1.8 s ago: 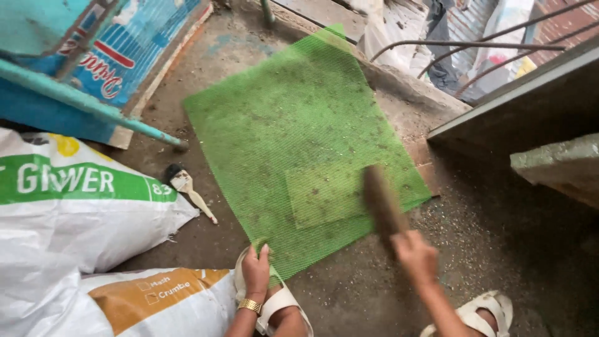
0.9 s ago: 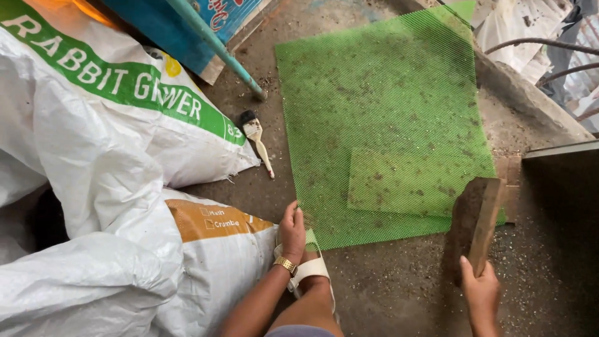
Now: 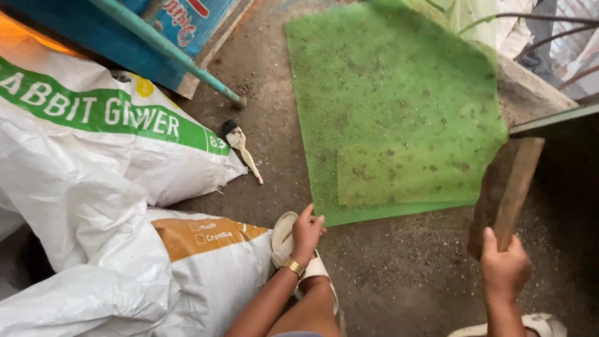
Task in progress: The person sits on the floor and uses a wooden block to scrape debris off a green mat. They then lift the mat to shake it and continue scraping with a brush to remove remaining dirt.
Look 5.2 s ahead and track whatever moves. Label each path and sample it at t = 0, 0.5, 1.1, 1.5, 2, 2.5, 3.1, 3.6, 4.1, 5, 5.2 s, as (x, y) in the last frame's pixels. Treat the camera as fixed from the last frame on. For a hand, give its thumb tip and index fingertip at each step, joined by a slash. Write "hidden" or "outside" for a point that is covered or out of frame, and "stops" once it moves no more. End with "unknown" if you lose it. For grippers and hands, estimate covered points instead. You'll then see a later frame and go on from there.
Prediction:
green mesh mat: (398, 112) (400, 110) (393, 109) (396, 107) (404, 102) (396, 107) (392, 108) (389, 106) (388, 111) stops
flat wooden scraping block: (505, 195) (446, 192) (329, 213) (412, 195) (428, 208) (424, 215) (403, 208) (337, 213) (361, 201) (331, 223) (357, 202)
left hand: (321, 216)/(311, 203) (328, 203)/(331, 194) (317, 220)/(321, 216) (327, 205)/(338, 206) (347, 202)/(338, 193) (318, 211)/(318, 196) (313, 210)/(312, 208) (314, 212)/(312, 220) (318, 214)/(317, 215) stops
right hand: (486, 232)/(494, 244) (444, 226)/(446, 237) (353, 252)/(364, 251) (418, 230)/(419, 231) (429, 238)/(432, 244) (428, 244)/(430, 245) (410, 246)/(411, 248) (372, 243)/(374, 251) (379, 246)/(384, 250) (366, 251)/(370, 258) (378, 245)/(379, 249)

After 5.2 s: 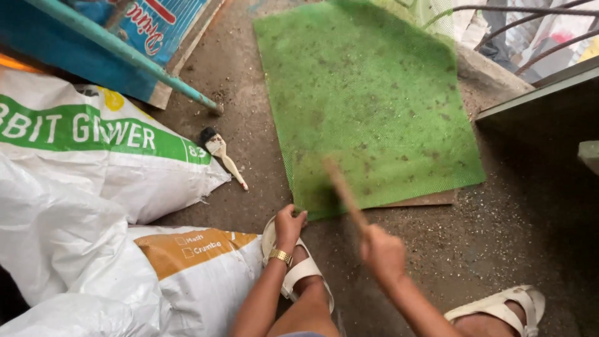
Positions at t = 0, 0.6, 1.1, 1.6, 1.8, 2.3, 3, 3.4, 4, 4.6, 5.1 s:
green mesh mat: (365, 105) (367, 108) (366, 107) (343, 130) (342, 131) (343, 135) (344, 130) (345, 133) (342, 130) stops
flat wooden scraping block: (344, 195) (330, 179) (322, 181) (453, 166) (435, 165) (395, 174) (342, 173) (395, 173) (356, 160) (385, 168) (409, 150)
left hand: (306, 210)/(304, 213) (306, 214)/(304, 211) (304, 215)/(300, 218) (276, 231)/(263, 210) (323, 230)/(324, 207) (329, 247)/(327, 210) stops
right hand: (367, 234)/(369, 238) (358, 216)/(358, 212) (350, 213)/(354, 219) (454, 201)/(460, 212) (432, 200)/(439, 211) (398, 212)/(403, 210) (355, 218)/(359, 218) (392, 214)/(396, 219) (362, 204)/(371, 208) (393, 200)/(396, 206) (409, 190)/(415, 197)

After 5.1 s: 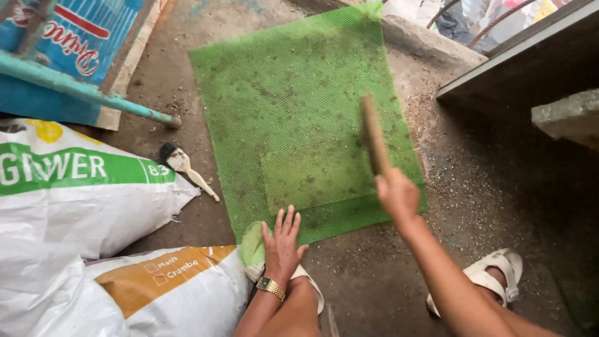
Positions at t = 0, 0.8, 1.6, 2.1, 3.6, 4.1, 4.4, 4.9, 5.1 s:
green mesh mat: (304, 126) (305, 128) (310, 139) (312, 141) (306, 140) stops
flat wooden scraping block: (374, 138) (354, 131) (353, 180) (355, 186) (336, 158) (385, 156) (370, 159) (376, 156) (344, 163)
left hand: (309, 245)/(300, 212) (311, 245)/(301, 212) (317, 233)/(305, 209) (309, 233)/(303, 207) (304, 238)/(302, 210) stops
right hand: (379, 177)/(387, 183) (371, 165)/(376, 166) (358, 227)/(365, 227) (363, 227)/(372, 228) (351, 197)/(363, 198) (381, 191)/(390, 196) (376, 193)/(386, 198) (372, 195)/(383, 200) (355, 199)/(366, 202)

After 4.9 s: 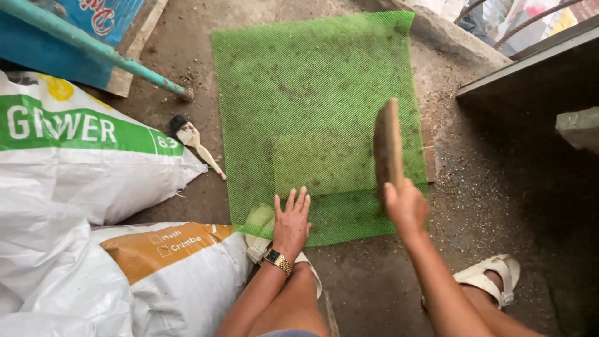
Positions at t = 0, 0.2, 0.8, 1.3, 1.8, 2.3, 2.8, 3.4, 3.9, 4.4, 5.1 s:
green mesh mat: (318, 128) (318, 128) (319, 130) (318, 130) (318, 130) (320, 132) (320, 146) (319, 150) (316, 146) (316, 149) (310, 149)
flat wooden scraping block: (388, 150) (355, 154) (368, 154) (392, 156) (362, 170) (416, 168) (415, 178) (391, 158) (420, 153) (431, 146) (419, 139)
left hand: (310, 226)/(308, 198) (309, 226)/(308, 198) (309, 227)/(308, 198) (309, 228)/(308, 198) (308, 227)/(308, 199) (322, 238)/(322, 213) (331, 255)/(327, 243) (316, 223)/(308, 194) (313, 222)/(307, 194) stops
right hand: (381, 189)/(391, 195) (363, 191)/(373, 195) (371, 189)/(381, 193) (393, 199)/(400, 203) (378, 206)/(390, 208) (408, 201)/(418, 206) (419, 212)/(424, 220) (382, 201)/(390, 202) (405, 186)/(412, 191) (415, 182)/(422, 186) (413, 181)/(421, 184)

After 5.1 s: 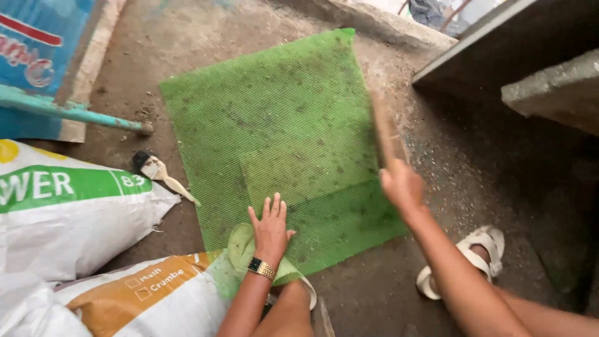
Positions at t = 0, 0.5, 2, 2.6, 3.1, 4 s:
green mesh mat: (281, 161) (297, 174) (425, 276) outside outside outside
flat wooden scraping block: (384, 133) (450, 183) outside outside outside outside
left hand: (295, 235)/(286, 206) (295, 259)/(283, 227) (262, 282)/(271, 221) unknown
right hand: (385, 175)/(394, 176) (438, 208)/(443, 216) outside/(589, 261) outside/(589, 255) outside outside

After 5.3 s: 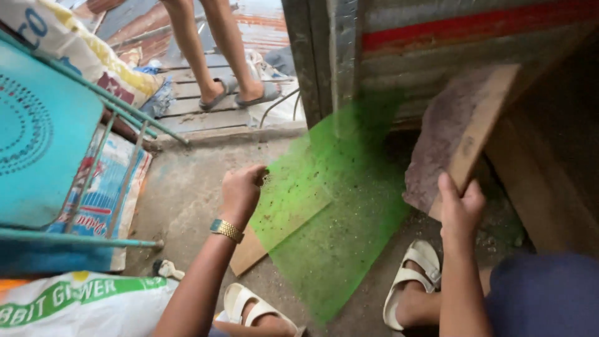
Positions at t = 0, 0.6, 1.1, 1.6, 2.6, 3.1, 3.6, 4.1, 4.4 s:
green mesh mat: (328, 206) (406, 142) (379, 147) (281, 175) (255, 220) (229, 204) (258, 236) (260, 241) (259, 248)
flat wooden scraping block: (459, 139) outside (594, 156) (478, 135) (331, 221) (352, 149) (259, 209) (302, 171) (274, 210)
left hand: (262, 172)/(269, 175) (328, 87)/(342, 88) (319, 86)/(333, 90) (187, 110)/(199, 108) (243, 265)/(241, 271) (201, 239)/(207, 237) (228, 262)/(230, 257) (232, 271)/(234, 267) (231, 276)/(233, 273)
right hand: (447, 176)/(449, 183) (558, 196)/(552, 200) (545, 189)/(548, 194) (457, 170)/(457, 170) (343, 232)/(349, 233) (357, 176)/(361, 173) (275, 227)/(282, 219) (312, 189)/(318, 186) (296, 214)/(301, 214)

